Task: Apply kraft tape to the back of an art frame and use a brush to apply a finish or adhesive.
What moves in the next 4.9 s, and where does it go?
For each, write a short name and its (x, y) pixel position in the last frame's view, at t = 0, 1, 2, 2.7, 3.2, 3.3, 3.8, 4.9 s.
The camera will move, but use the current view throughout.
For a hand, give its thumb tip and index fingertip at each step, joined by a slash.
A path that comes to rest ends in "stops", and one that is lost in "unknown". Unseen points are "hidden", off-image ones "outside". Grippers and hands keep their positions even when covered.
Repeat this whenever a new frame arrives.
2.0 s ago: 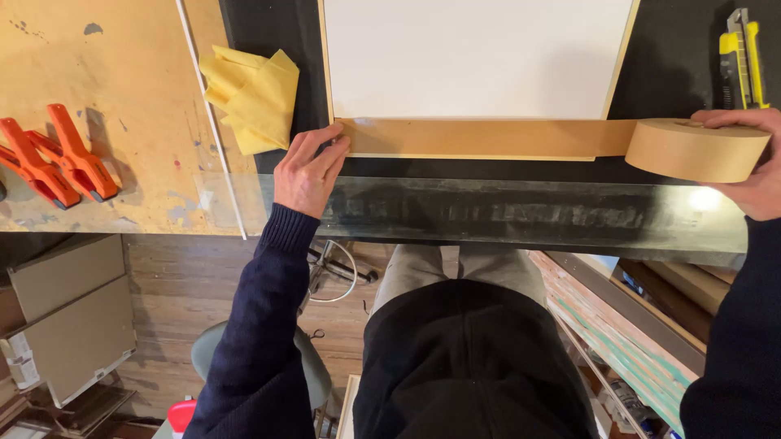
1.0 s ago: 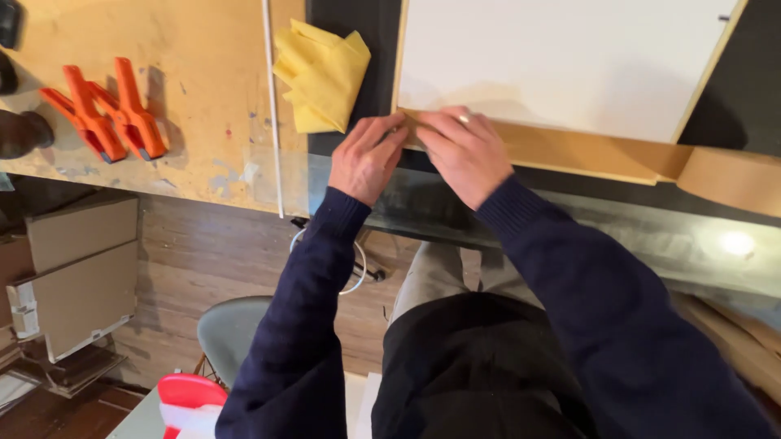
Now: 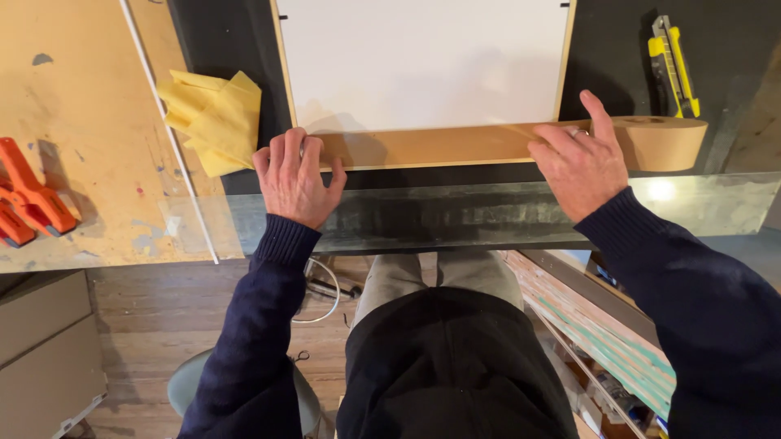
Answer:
left hand: (335, 159)/(318, 152) (500, 167)/(523, 127) (509, 174)/(523, 127) (506, 172)/(523, 127) (507, 171)/(524, 125) (507, 171)/(524, 125) (508, 173)/(523, 126) (527, 164)/(526, 113)
right hand: (548, 150)/(540, 150) (554, 146)/(548, 142) (545, 120)/(557, 124) (540, 146)/(555, 151) (550, 149)/(553, 150) (553, 141)/(554, 142) (545, 152)/(553, 157) (607, 158)/(662, 117)

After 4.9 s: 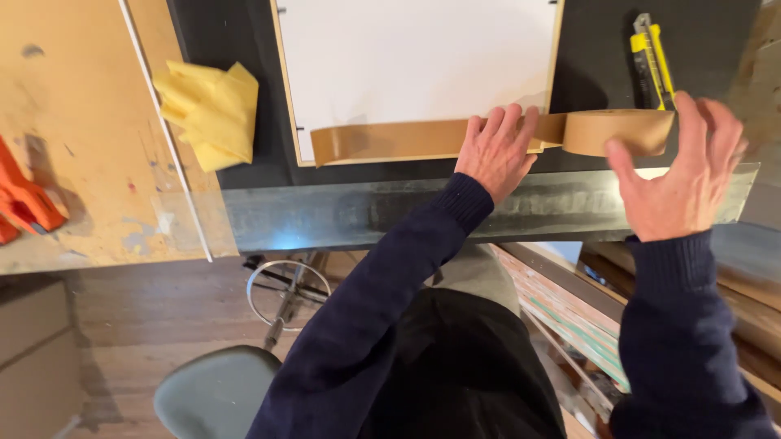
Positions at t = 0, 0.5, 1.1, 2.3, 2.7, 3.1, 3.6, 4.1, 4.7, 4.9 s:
roll of brown kraft tape: (617, 132) (671, 137) (646, 118) (611, 97) stops
left hand: (534, 157)/(533, 106) (546, 164)/(558, 128) (592, 261)/(585, 231) (646, 231)/(642, 209) (674, 184)/(672, 150) (655, 160)/(641, 138) (645, 149)/(633, 135) (658, 167)/(651, 159) (694, 178)/(707, 168) (683, 175)/(696, 171)
right hand: (618, 149)/(674, 104) (650, 159)/(709, 107) (672, 110)/(681, 62) (677, 223)/(689, 191) (687, 178)/(683, 165) (678, 155)/(672, 143) (673, 161)/(677, 141) (688, 162)/(697, 154) (699, 185)/(708, 173) (703, 188)/(709, 178)

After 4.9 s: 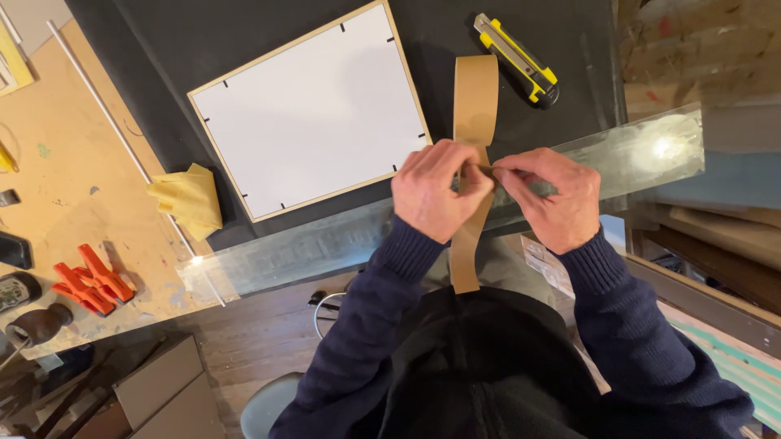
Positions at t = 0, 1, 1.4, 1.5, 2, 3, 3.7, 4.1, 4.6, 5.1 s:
yellow and black utility knife: (517, 60) (517, 60) (525, 63) (562, 75) (562, 175) (575, 198) (564, 194) (582, 195) (575, 187) (561, 171)
left hand: (473, 167)/(469, 162) (464, 182)/(460, 175) (456, 190)/(451, 171) (453, 188)/(449, 173) (446, 177)/(443, 181) (462, 188)/(455, 172) (464, 181)/(460, 166) (466, 176)/(464, 160) (461, 171)/(462, 156) (461, 168)/(463, 154)
right hand: (505, 170)/(505, 161) (534, 120)/(542, 104) (527, 95)/(550, 54) (555, 110)/(578, 81) (573, 214)/(561, 173) (550, 209)/(561, 189) (565, 198)/(565, 160) (583, 209)/(573, 168) (596, 190)/(579, 174) (584, 180)/(573, 147)

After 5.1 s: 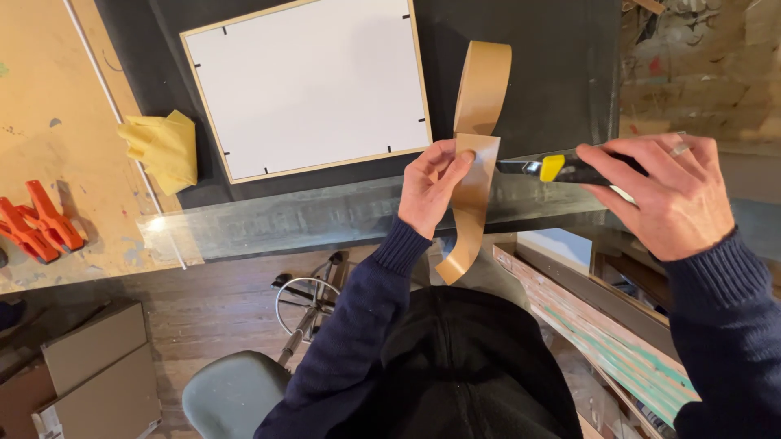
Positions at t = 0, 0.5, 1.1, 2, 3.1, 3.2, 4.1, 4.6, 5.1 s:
roll of brown kraft tape: (483, 88) (483, 88) (483, 88) (483, 88) (483, 88) (483, 88) (502, 82) (485, 80) (476, 75)
strip of brown kraft tape: hidden hidden hidden hidden (465, 206) (467, 212) (456, 148) (426, 245) (432, 255)
yellow and black utility knife: (580, 168) (568, 152) (568, 150) (563, 158) (599, 131) (620, 113) (561, 125) stops
left hand: (467, 159)/(471, 145) (479, 162)/(475, 146) (479, 161)/(475, 144) (480, 175)/(475, 151) (482, 187)/(476, 166) (485, 182)/(485, 169) (475, 91)/(463, 54) (412, 196)/(410, 174) (411, 204)/(413, 203)
right hand: (594, 185)/(589, 149) (575, 167)/(568, 132) (577, 168)/(570, 130) (583, 171)/(565, 135) (607, 163)/(610, 122) (617, 146)/(642, 112) (526, 87)/(512, 44) (493, 75)/(508, 44) (490, 87)/(521, 71)

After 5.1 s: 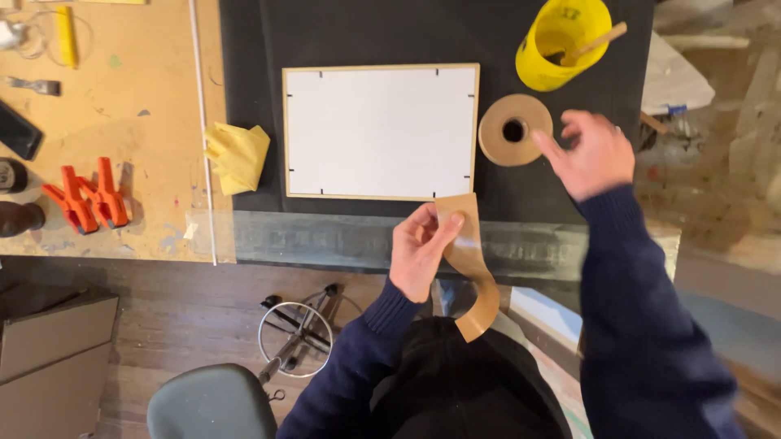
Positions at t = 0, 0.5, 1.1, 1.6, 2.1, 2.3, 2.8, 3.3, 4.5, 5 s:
strip of brown kraft tape: (471, 262) (515, 285) (414, 344) (370, 377) (347, 315) (344, 302) (350, 271) (357, 232) stops
foam brush with wooden handle: (586, 48) (586, 48) (586, 48) (586, 48) (586, 48) (586, 48) (586, 48) (586, 48) (601, 55) (607, 52)
yellow plastic cup: (563, 44) (563, 44) (563, 44) (563, 44) (563, 44) (563, 44) (563, 44) (563, 44) (574, 82) (575, 80)
left hand: (459, 219)/(459, 219) (474, 262)/(472, 236) (411, 319)/(420, 309) (294, 296)/(294, 286) (247, 293)/(243, 288) (251, 293)/(246, 291) (268, 274)/(270, 265) (513, 140)/(475, 44) (582, 95)/(604, 13) (582, 93)/(601, 11)
right hand: (533, 144)/(558, 137) (514, 279)/(503, 247) (450, 339)/(454, 321) outside (456, 345)/(456, 319) (443, 316)/(448, 300) (441, 273)/(453, 257) (603, 78)/(629, 52) (623, 25)/(638, 16) (618, 16)/outside

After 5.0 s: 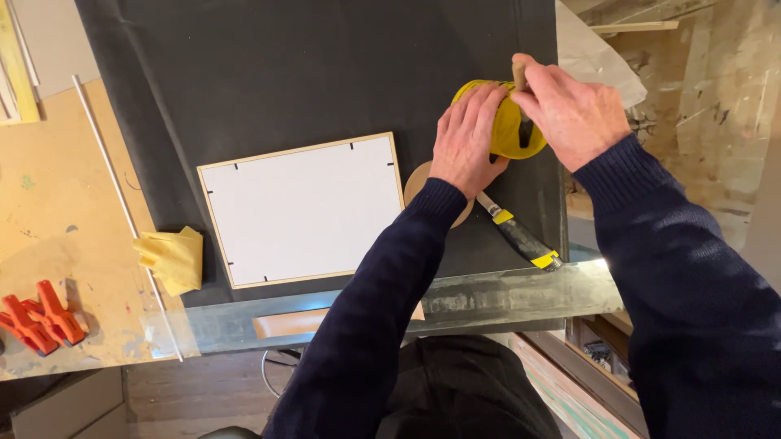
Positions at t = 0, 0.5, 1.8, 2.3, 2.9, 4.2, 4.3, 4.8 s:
foam brush with wooden handle: (524, 104) (556, 92) (350, 313) (344, 311) (385, 309) (339, 317) (366, 315) (466, 319)
left hand: (503, 157)/(502, 87) (513, 155)/(492, 79) (297, 345)/(281, 328) (304, 344)/(282, 321) (301, 342)/(284, 324) (289, 343)/(280, 325) stops
right hand: (517, 97)/(524, 66) (572, 78)/(583, 62) (335, 337)/(339, 329) (324, 333)/(328, 326) (369, 330)/(374, 324) (319, 342)/(321, 335) (346, 340)/(348, 333) (450, 340)/(453, 336)

